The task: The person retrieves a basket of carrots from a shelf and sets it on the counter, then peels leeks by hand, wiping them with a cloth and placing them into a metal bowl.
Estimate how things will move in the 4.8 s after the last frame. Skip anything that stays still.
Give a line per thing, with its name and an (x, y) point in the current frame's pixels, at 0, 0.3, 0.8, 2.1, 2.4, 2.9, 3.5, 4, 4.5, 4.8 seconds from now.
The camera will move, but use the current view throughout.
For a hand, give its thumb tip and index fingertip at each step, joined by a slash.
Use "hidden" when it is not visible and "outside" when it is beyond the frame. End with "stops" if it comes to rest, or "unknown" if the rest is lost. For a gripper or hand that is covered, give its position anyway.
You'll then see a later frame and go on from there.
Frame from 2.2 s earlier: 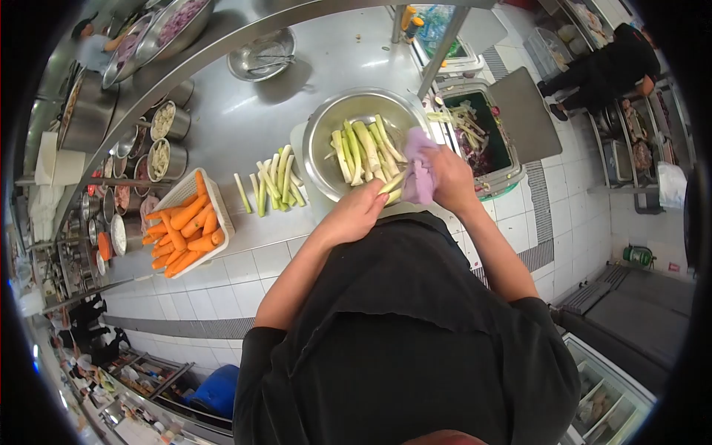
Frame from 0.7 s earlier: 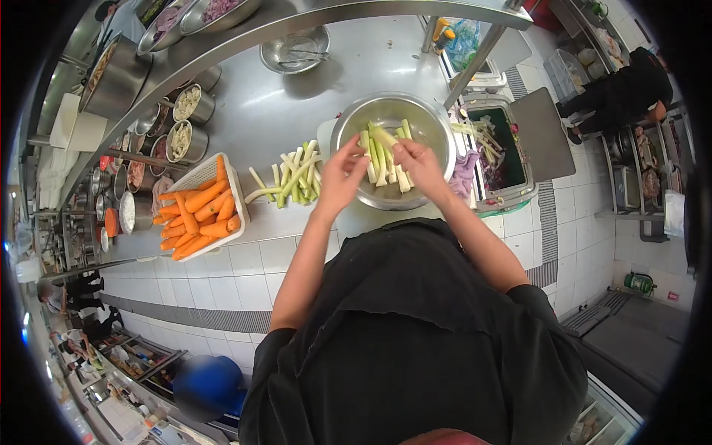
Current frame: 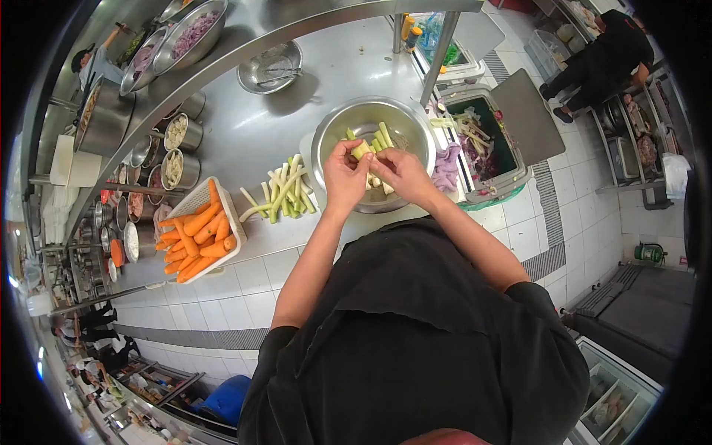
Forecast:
purple cloth: (446, 168) (446, 168) hidden (415, 166) (359, 196) (437, 185) (422, 203) stops
pale green leek: (363, 152) (367, 160) (389, 174) (328, 142) (354, 137) (248, 176) (259, 180) stops
pale green leek: hidden hidden hidden hidden hidden hidden hidden (360, 151) (367, 152) (383, 149)
left hand: (371, 154)/(364, 140) (370, 158)/(364, 145) (373, 168)/(370, 163) (289, 141)/(292, 134) (314, 133)/(321, 131) (250, 185)/(251, 183) (274, 191)/(270, 184) (331, 173)/(331, 164) (366, 165)/(364, 153) (379, 161)/(385, 156)
right hand: (378, 159)/(381, 162) (379, 154)/(384, 160) (428, 114)/(428, 125) (417, 176)/(403, 164) (349, 196)/(354, 195) (434, 182)/(441, 177) (357, 150)/(361, 140) (359, 157)/(357, 143) (372, 145)/(372, 137) (431, 114)/(425, 111)

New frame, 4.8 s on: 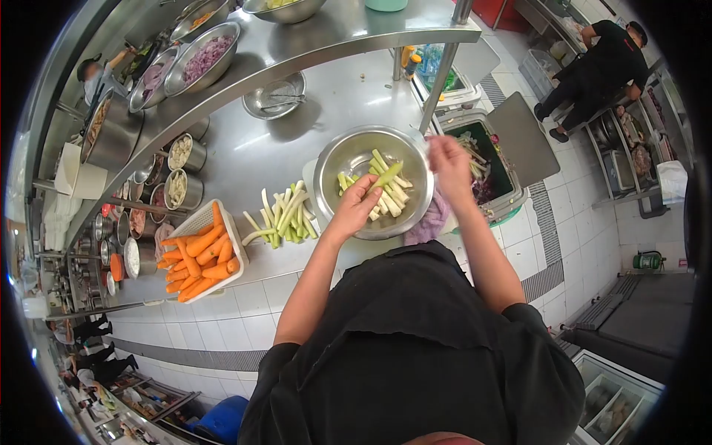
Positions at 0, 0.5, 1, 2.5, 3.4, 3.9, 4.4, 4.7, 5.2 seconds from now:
pale green leek: (385, 178) (380, 167) (349, 185) (289, 195) (294, 204) (294, 204) (294, 204) (294, 204) hidden
pale green leek: hidden hidden hidden (376, 160) (360, 177) (361, 179) (363, 189) (368, 197) (335, 190)
left hand: (381, 190)/(387, 185) (384, 185)/(385, 178) (364, 185)/(361, 179) (278, 197)/(280, 197) (371, 178)/(370, 175) (351, 175)/(354, 175) (359, 181)/(357, 189) (362, 194)/(357, 201) (320, 202)/(324, 198)
right hand: (431, 143)/(425, 141) (386, 179)/(389, 178) (370, 186)/(371, 185) (370, 169)/(370, 164) (378, 182)/(378, 183) (479, 127)/(484, 128) (389, 193)/(393, 182) (395, 197)/(401, 185) (430, 222)/(430, 206)

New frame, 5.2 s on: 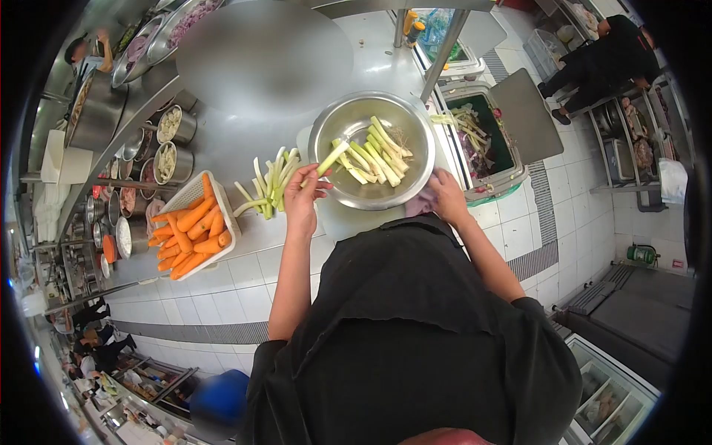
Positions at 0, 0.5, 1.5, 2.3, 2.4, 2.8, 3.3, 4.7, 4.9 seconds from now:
purple cloth: (424, 198) (441, 177) (438, 184) stops
pale green leek: (332, 158) (342, 180) (292, 188) hidden hidden hidden hidden hidden hidden
thick pale leek: hidden hidden (375, 140) (343, 152) (341, 152) (330, 159) (346, 166) (369, 157) (384, 156)
leek peel strip: hidden hidden hidden hidden hidden hidden hidden (385, 111) (475, 82)
left hand: (315, 171)/(319, 166) (335, 184)/(339, 178) (298, 190)/(293, 179) (350, 155)/(348, 147) (345, 155)/(343, 148) (311, 153)/(314, 150) (316, 152)/(322, 148) (355, 159)/(355, 149) (362, 168)/(363, 157)
right hand: (430, 193)/(431, 178) (435, 195)/(444, 170) (378, 144)/(374, 132) (360, 163)/(360, 155) (359, 163)/(365, 158) (365, 150)/(366, 151) (389, 155)/(387, 159) (397, 122)/(391, 135) (469, 95)/(455, 97)

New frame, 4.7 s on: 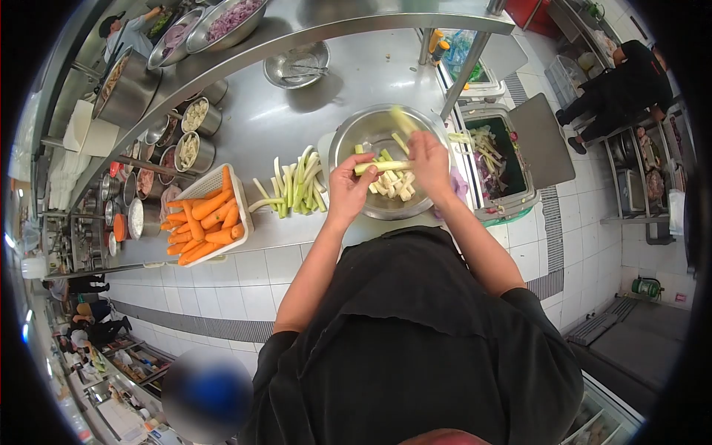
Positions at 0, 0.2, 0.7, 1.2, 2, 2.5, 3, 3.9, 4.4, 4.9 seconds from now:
purple cloth: (456, 189) (456, 189) (456, 189) (456, 189) (456, 189) (456, 189) (456, 189) (446, 195) (441, 204) (449, 210)
thick pale leek: (386, 166) (400, 166) (389, 168) (382, 172) (391, 167) (384, 167) (369, 174) (293, 174) (308, 160) (308, 160)
pale green leek: hidden hidden hidden hidden hidden hidden hidden hidden (363, 160) (416, 167)
leek peel strip: (405, 123) (491, 102) (478, 116) hidden hidden hidden hidden hidden hidden hidden
left hand: (373, 166)/(373, 156) (379, 175)/(380, 165) (378, 170)/(380, 161) (374, 166)/(377, 161) (370, 164)/(368, 168) (363, 163)/(361, 165) (362, 178)/(358, 177) (288, 191)/(285, 183) (367, 166)/(359, 149) (412, 173)/(417, 163)
right hand: (415, 135)/(409, 147) (485, 115)/(472, 116) (403, 173)/(406, 166) (395, 178)/(398, 169) (447, 122)/(439, 125) (408, 173)/(411, 158) (399, 174)/(406, 166) (449, 204)/(453, 177) (446, 220)/(445, 186) (422, 169)/(421, 153)

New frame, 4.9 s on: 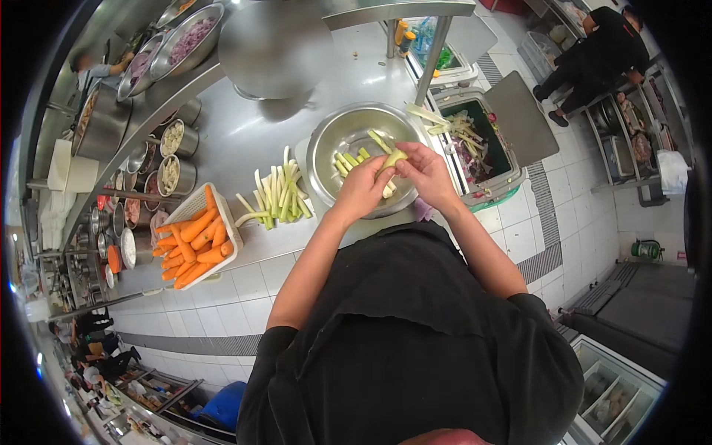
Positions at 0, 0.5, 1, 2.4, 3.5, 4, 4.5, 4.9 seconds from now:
purple cloth: (424, 207) (424, 207) (424, 207) (404, 129) (440, 179) stops
pale green leek: (390, 162) (375, 172) (411, 165) (401, 168) (280, 190) stops
pale green leek: hidden hidden hidden hidden (359, 172) (362, 165) (376, 153) (346, 157)
thin leek peel: hidden hidden (314, 151) (352, 135) stops
left hand: (388, 168)/(392, 158) (365, 165)/(365, 171) (316, 151)/(318, 149) (400, 176)/(394, 182) (315, 202)/(312, 189) (363, 176)/(355, 154) (380, 167)/(380, 153) (319, 150)/(329, 149)
right hand: (397, 163)/(395, 147) (379, 171)/(381, 162) (429, 171)/(439, 157) (406, 121)/(404, 114) (361, 168)/(357, 158) (369, 156)/(371, 144) (380, 160)/(383, 155) (399, 153)/(404, 152)

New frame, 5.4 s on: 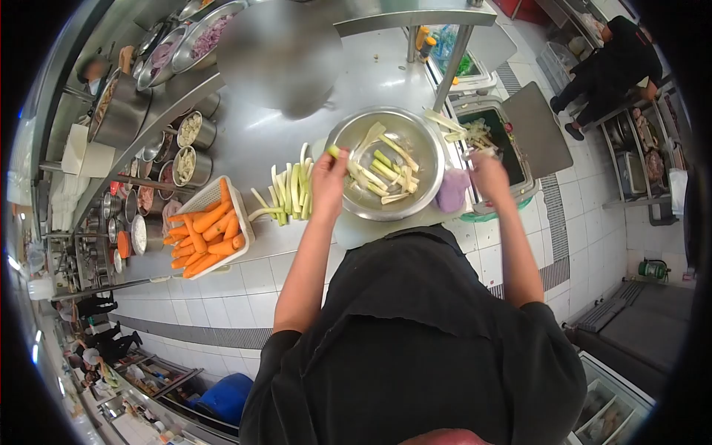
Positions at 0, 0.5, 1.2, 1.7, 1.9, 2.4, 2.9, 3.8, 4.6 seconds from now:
purple cloth: (452, 190) (475, 170) (430, 137) (486, 157) (454, 191) (453, 190) (453, 190) (453, 190) (448, 193)
pale green leek: (348, 164) (349, 139) (401, 152) (313, 170) (297, 179) (291, 185) stops
pale green leek: (388, 162) (388, 162) (388, 162) (388, 162) (388, 162) (384, 164) (365, 161) (360, 153) (362, 154)
left hand: (339, 151)/(344, 153) (347, 162)/(346, 154) (392, 173)/(389, 174) (317, 189)/(316, 186) (298, 203)/(291, 190) (315, 190)/(313, 181) (365, 163)/(362, 147) (336, 161)/(333, 151) (329, 172)/(328, 172)
right hand: (471, 172)/(470, 159) (482, 174)/(483, 159) (423, 122)/(436, 117) (484, 162)/(496, 157) (446, 192)/(451, 193) (380, 171)/(389, 165) (369, 160)/(368, 164) (469, 123)/(481, 105) (459, 175)/(461, 169)

